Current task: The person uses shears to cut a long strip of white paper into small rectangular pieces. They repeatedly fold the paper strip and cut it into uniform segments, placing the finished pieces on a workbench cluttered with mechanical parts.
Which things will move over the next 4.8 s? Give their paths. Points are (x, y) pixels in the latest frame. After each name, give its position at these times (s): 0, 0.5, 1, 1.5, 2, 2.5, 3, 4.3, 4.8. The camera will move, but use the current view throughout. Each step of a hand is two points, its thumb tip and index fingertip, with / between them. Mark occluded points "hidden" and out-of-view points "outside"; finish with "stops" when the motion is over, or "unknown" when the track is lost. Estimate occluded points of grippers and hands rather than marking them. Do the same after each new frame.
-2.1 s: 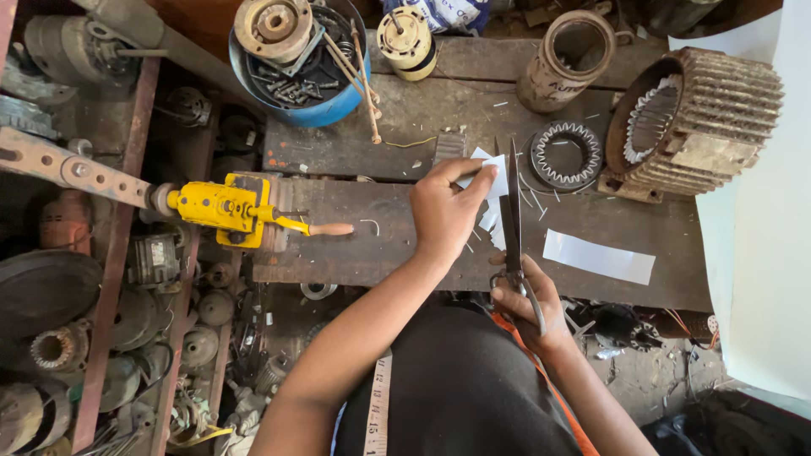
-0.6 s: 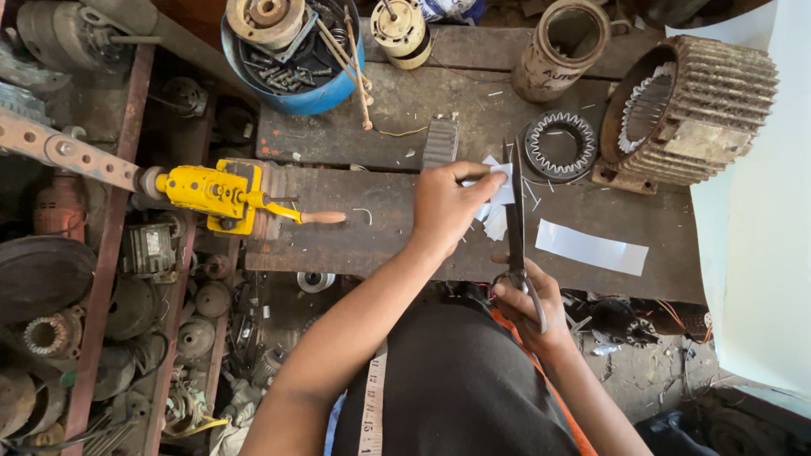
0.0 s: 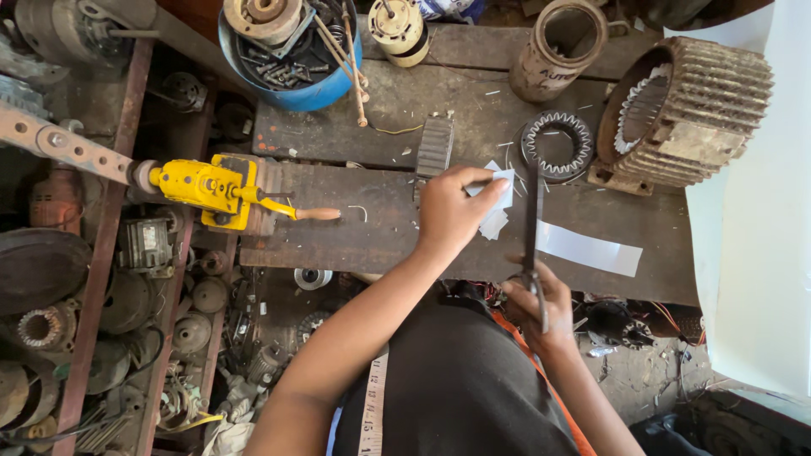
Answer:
large metal shears: (531, 247) (638, 244) (626, 220) (634, 221) (634, 221) (634, 221) (634, 221) (629, 233) (621, 239)
long white paper strip: (589, 250) (589, 250) (589, 250) (552, 255) (554, 199) (564, 193) (561, 213) (566, 189) (566, 156)
small white paper rectangle: (502, 189) (455, 206) (445, 240) (461, 251) (483, 235) (481, 224) (486, 213) (484, 208) (484, 180)
small white paper rectangle: (503, 190) (458, 178) (454, 172) stops
left hand: (504, 182)/(495, 176) (455, 211)/(456, 180) (436, 238)/(435, 228) (451, 245)/(454, 239) (473, 227)/(473, 222) (473, 219)/(473, 210) (475, 209)/(478, 203) (476, 212)/(476, 206) (476, 185)/(477, 179)
right hand: (505, 289)/(509, 259) (637, 275)/(664, 244) (647, 254)/(662, 229) (580, 246)/(589, 233) (536, 216)/(546, 208) (496, 225)/(492, 223) (495, 228)/(497, 216) (628, 271)/(640, 242) (636, 264)/(647, 231)

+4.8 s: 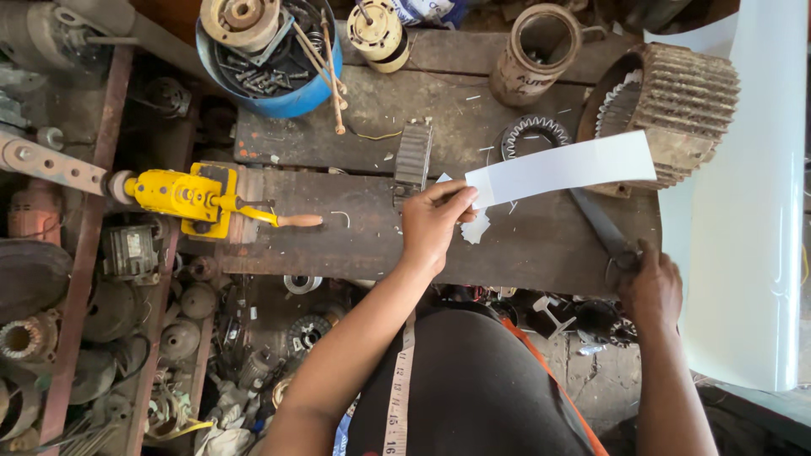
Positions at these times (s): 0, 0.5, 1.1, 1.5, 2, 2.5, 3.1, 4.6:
large metal shears: (616, 244) (541, 281) (519, 256) (524, 261) (532, 266) (531, 268) (541, 265) (580, 208)
long white paper strip: (561, 167) (578, 138) (596, 172) (602, 179) (598, 182) (595, 183) (557, 233) (578, 206)
small white paper rectangle: (479, 187) (487, 165) (505, 184) (510, 189) (517, 192) (520, 196) (509, 212) (505, 213)
left hand: (471, 193)/(472, 186) (478, 169)/(479, 164) (498, 188)/(496, 181) (503, 191)/(503, 183) (508, 195)/(510, 188) (513, 197)/(513, 190) (504, 215)/(502, 203) (496, 212)/(498, 207)
right hand: (631, 270)/(642, 237) (543, 322)/(517, 290) (499, 301)/(497, 260) (503, 300)/(502, 263) (521, 311)/(502, 271) (512, 306)/(509, 271) (521, 306)/(523, 273) (512, 229)/(546, 217)

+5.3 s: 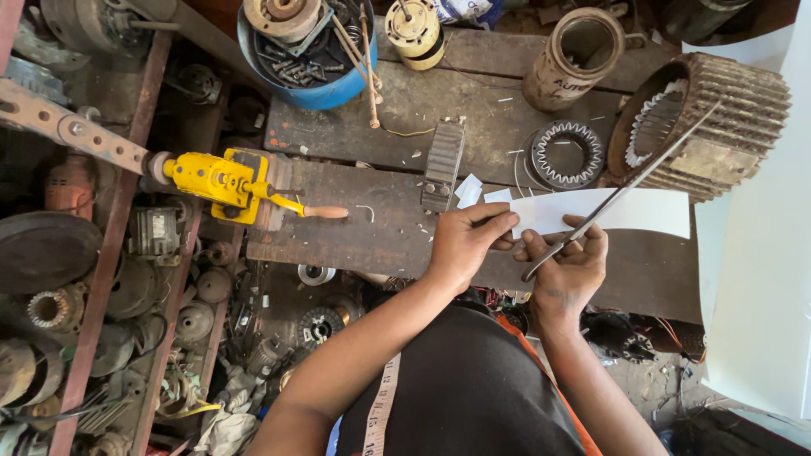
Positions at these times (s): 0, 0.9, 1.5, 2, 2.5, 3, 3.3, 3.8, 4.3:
large metal shears: (604, 206) (536, 261) (534, 258) (539, 267) (543, 270) (543, 270) (542, 270) (546, 260) (606, 196)
long white paper strip: (596, 210) (597, 177) (597, 184) (607, 190) (618, 199) (617, 211) (614, 209) (573, 190) (553, 195)
small white paper rectangle: (522, 218) (519, 187) (523, 193) (528, 199) (535, 203) (538, 208) (537, 207) (538, 209) (533, 244)
left hand: (511, 218)/(515, 211) (511, 187)/(509, 180) (516, 193)/(515, 186) (520, 198)/(523, 192) (528, 202)/(529, 196) (532, 205)/(533, 199) (530, 205)/(532, 199) (533, 208)/(533, 201) (529, 241)/(529, 232)
right hand: (527, 234)/(565, 218) (522, 302)/(513, 259) (514, 300)/(514, 260) (522, 306)/(515, 267) (526, 309)/(517, 269) (523, 305)/(522, 266) (519, 302)/(521, 266) (520, 295)/(527, 261) (543, 241)/(578, 200)

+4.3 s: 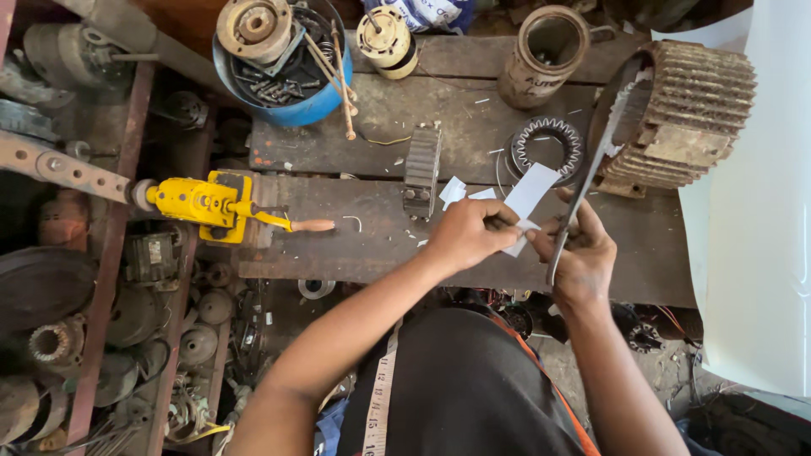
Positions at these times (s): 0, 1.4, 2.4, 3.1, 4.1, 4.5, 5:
large metal shears: (585, 184) (495, 256) (495, 256) (499, 255) (593, 262) stops
long white paper strip: (530, 191) (530, 191) (530, 191) (530, 191) (530, 191) (530, 191) (506, 200)
small white paper rectangle: (520, 237) (496, 195) (496, 192) (497, 193) (477, 234) (467, 241) (491, 231)
left hand: (515, 235)/(514, 225) (499, 193)/(501, 190) (499, 191)/(502, 188) (500, 191)/(503, 189) (475, 242)/(470, 239) (461, 238)/(461, 235) (488, 233)/(487, 204)
right hand: (529, 234)/(559, 190) (505, 297)/(501, 258) (511, 304)/(501, 264) (506, 302)/(500, 266) (586, 299)/(618, 276) (533, 243)/(552, 245) (521, 243)/(521, 229)

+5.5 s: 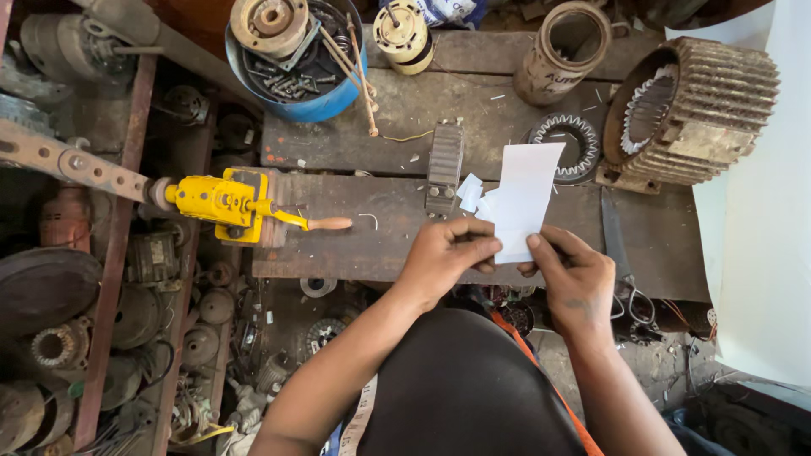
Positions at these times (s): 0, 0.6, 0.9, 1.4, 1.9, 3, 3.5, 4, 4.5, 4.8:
large metal shears: (617, 253) (617, 253) (617, 253) (617, 263) (612, 280) (554, 267) (550, 272) (556, 263) (559, 266) (557, 276)
long white paper strip: (525, 203) (529, 232) (529, 224) (514, 182) (524, 143) (550, 134) (550, 137) (560, 157) (552, 157) (548, 170)
small white paper rectangle: (512, 248) (519, 260) (514, 258) (506, 233) (506, 201) (527, 193) (529, 199) (537, 218) (500, 181) (532, 149)
left hand: (495, 244)/(499, 237) (498, 259)/(505, 251) (506, 251)/(508, 250) (492, 228)/(493, 227) (495, 196)/(495, 198) (517, 189)/(513, 187) (519, 194)/(515, 192) (528, 212)/(526, 208) (482, 192)/(485, 180) (513, 150)/(520, 141)
right hand: (534, 241)/(532, 235) (540, 252)/(543, 245) (538, 251)/(537, 239) (619, 284)/(643, 265) (604, 316)/(616, 285) (533, 321)/(519, 267) (522, 320)/(522, 271) (523, 306)/(528, 257) (528, 311)/(531, 262) (525, 321)/(528, 271)

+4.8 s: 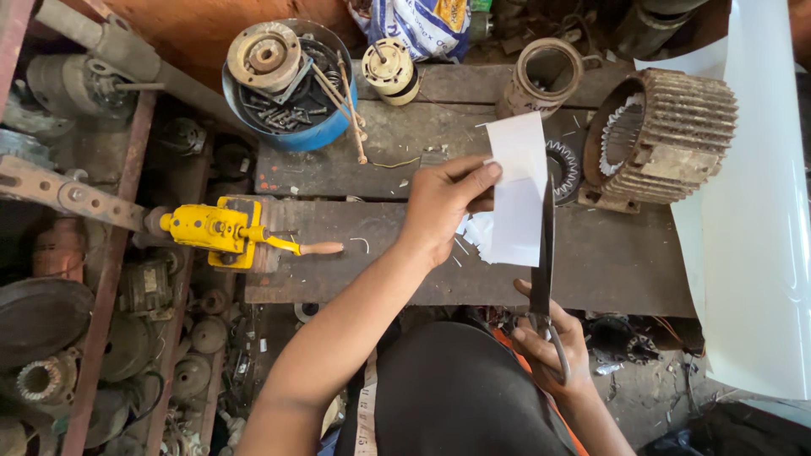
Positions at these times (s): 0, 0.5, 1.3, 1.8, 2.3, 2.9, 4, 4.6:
large metal shears: (541, 289) (541, 294) (542, 296) (541, 301) (542, 311) (562, 283) (565, 286) (574, 264)
long white paper strip: (517, 190) (519, 206) (518, 212) (523, 218) (524, 231) (534, 243) (530, 249) (509, 220)
small white paper rectangle: (512, 168) (516, 182) (516, 188) (520, 191) (521, 207) (533, 220) (529, 227) (504, 218)
left hand: (494, 170)/(501, 161) (498, 188)/(495, 185) (499, 195)/(496, 193) (502, 199)/(501, 197) (506, 209)/(506, 207) (517, 222)/(519, 217) (513, 228)/(514, 225) (491, 220)/(490, 204)
right hand: (516, 335)/(517, 285) (516, 337)/(518, 287) (520, 337)/(520, 289) (522, 341)/(517, 297) (519, 339)/(518, 311) (525, 335)/(526, 320) (534, 326)/(536, 297) (570, 293)/(594, 261)

